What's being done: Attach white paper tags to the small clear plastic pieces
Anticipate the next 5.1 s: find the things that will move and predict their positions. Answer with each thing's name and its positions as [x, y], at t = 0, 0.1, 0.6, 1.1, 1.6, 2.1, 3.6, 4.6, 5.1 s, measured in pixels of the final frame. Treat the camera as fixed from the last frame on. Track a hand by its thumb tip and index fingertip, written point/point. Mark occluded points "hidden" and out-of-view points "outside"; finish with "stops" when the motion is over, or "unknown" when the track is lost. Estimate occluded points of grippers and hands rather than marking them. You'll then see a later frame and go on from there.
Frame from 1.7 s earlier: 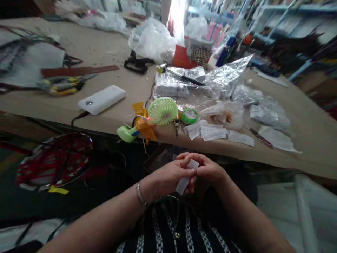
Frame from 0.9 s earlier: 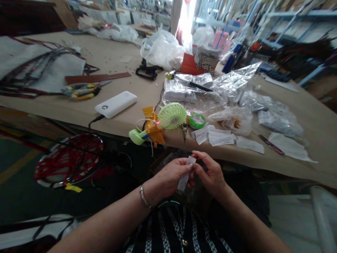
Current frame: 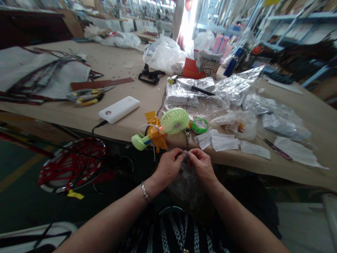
white paper tag stack: hidden hidden hidden hidden hidden [205, 145] [204, 169] stops
left hand: [185, 155]/[187, 156] [184, 152]/[187, 154] [184, 146]/[186, 151] [185, 149]/[187, 155] [182, 155]/[185, 158] [193, 163]/[194, 168] [212, 162]/[213, 163] [209, 163]/[210, 165] [208, 164]/[209, 165]
right hand: [188, 153]/[188, 156] [188, 151]/[188, 154] [189, 147]/[188, 149] [190, 150]/[188, 152] [203, 156]/[199, 151] [208, 150]/[203, 149] [220, 167]/[218, 168] [242, 159]/[250, 147] [253, 159]/[249, 156]

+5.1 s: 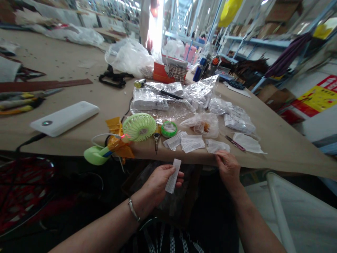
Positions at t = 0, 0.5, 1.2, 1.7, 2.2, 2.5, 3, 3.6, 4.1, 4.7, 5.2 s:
white paper tag stack: [173, 176] [174, 178] [169, 178] [170, 184] [166, 189] [167, 194] [165, 190] [162, 190] [157, 186] [154, 162] [154, 160]
left hand: [178, 168]/[179, 169] [178, 169]/[180, 170] [175, 169]/[176, 172] [176, 174]/[180, 177] [176, 179]/[177, 186] [179, 183]/[180, 188] [174, 179]/[174, 186] [172, 179]/[172, 184] [166, 174]/[166, 184] [152, 157]/[155, 160] [153, 154]/[156, 158]
right hand: [217, 156]/[214, 154] [209, 160]/[207, 159] [172, 188]/[167, 189] [176, 170]/[177, 171] [173, 179]/[167, 168] [173, 182]/[167, 178] [173, 176]/[169, 166] [171, 175]/[167, 165] [164, 169]/[166, 172] [156, 157]/[157, 160] [157, 154]/[158, 156]

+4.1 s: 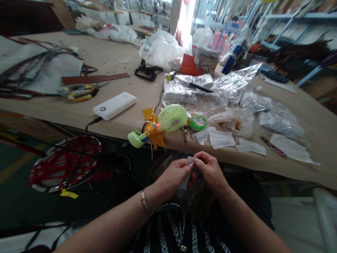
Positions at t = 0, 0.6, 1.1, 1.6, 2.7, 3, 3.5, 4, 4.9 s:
white paper tag stack: [186, 174] [183, 151] [183, 149] [184, 152] hidden hidden hidden hidden hidden
white paper tag stack: hidden hidden hidden hidden [203, 145] [202, 143] [203, 141] [203, 161] [203, 168]
left hand: [196, 164]/[195, 173] [181, 146]/[184, 150] [182, 144]/[185, 148] [183, 148]/[186, 152] [199, 155]/[202, 157] [199, 150]/[206, 153] [202, 151]/[206, 156] [208, 153]/[210, 156] [208, 159]/[210, 162]
right hand: [193, 159]/[194, 162] [186, 147]/[185, 150] [187, 144]/[187, 147] [187, 148]/[186, 149] [206, 153]/[202, 153] [205, 147]/[202, 147] [206, 146]/[205, 146] [207, 171]/[201, 172] [225, 149]/[222, 148]

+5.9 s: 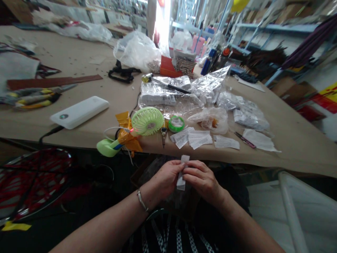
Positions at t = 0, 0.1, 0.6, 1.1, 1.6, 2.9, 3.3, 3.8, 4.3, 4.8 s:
white paper tag stack: [182, 173] [181, 173] [182, 174] [179, 175] [178, 175] [174, 184] [170, 185] [167, 183] [164, 166] [160, 157]
left hand: [189, 165]/[190, 166] [189, 165]/[191, 165] [187, 165]/[189, 168] [185, 167]/[188, 169] [187, 172]/[188, 171] [181, 173]/[184, 177] [180, 175]/[181, 178] [176, 171]/[177, 177] [169, 168]/[171, 175] [159, 152]/[162, 155]
right hand: [189, 178]/[184, 177] [194, 174]/[188, 169] [219, 153]/[217, 150] [221, 150]/[218, 148] [182, 187]/[178, 188] [178, 167]/[179, 168] [177, 172]/[173, 162] [176, 168]/[174, 168] [168, 164]/[169, 166] [163, 152]/[163, 154]

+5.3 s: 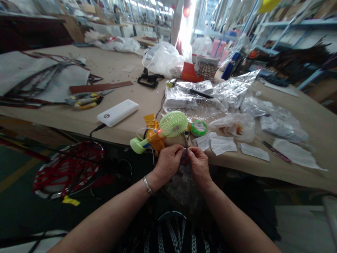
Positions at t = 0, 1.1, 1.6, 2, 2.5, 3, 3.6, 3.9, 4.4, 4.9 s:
white paper tag stack: hidden hidden hidden hidden [203, 146] [201, 164] [200, 177] [200, 177] [204, 177] [205, 179]
left hand: [184, 150]/[186, 154] [181, 170]/[183, 174] [169, 163]/[172, 164] [176, 171]/[179, 172] [180, 176]/[182, 177] [200, 160]/[205, 163] [208, 169]/[207, 171] [207, 169]/[207, 171] [211, 170]/[212, 170] [214, 173]/[215, 174]

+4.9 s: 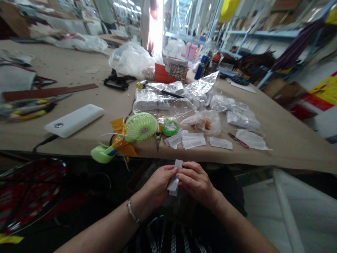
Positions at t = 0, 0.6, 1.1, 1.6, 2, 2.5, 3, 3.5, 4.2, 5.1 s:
white paper tag stack: [175, 177] [175, 179] [173, 180] [170, 180] [168, 182] [167, 182] [171, 193] [164, 185] [162, 185] [156, 160]
left hand: [183, 170]/[184, 170] [180, 170]/[182, 172] [179, 171]/[181, 172] [178, 175]/[179, 173] [176, 174]/[176, 173] [172, 171]/[176, 174] [178, 182]/[179, 186] [174, 176]/[174, 180] [169, 174]/[172, 178] [155, 155]/[158, 159]
right hand: [183, 181]/[178, 176] [218, 154]/[217, 151] [220, 154]/[218, 151] [175, 188]/[169, 189] [172, 188]/[166, 190] [179, 178]/[178, 168] [176, 183]/[170, 177] [172, 175]/[169, 165] [169, 171]/[169, 169] [158, 155]/[159, 157]

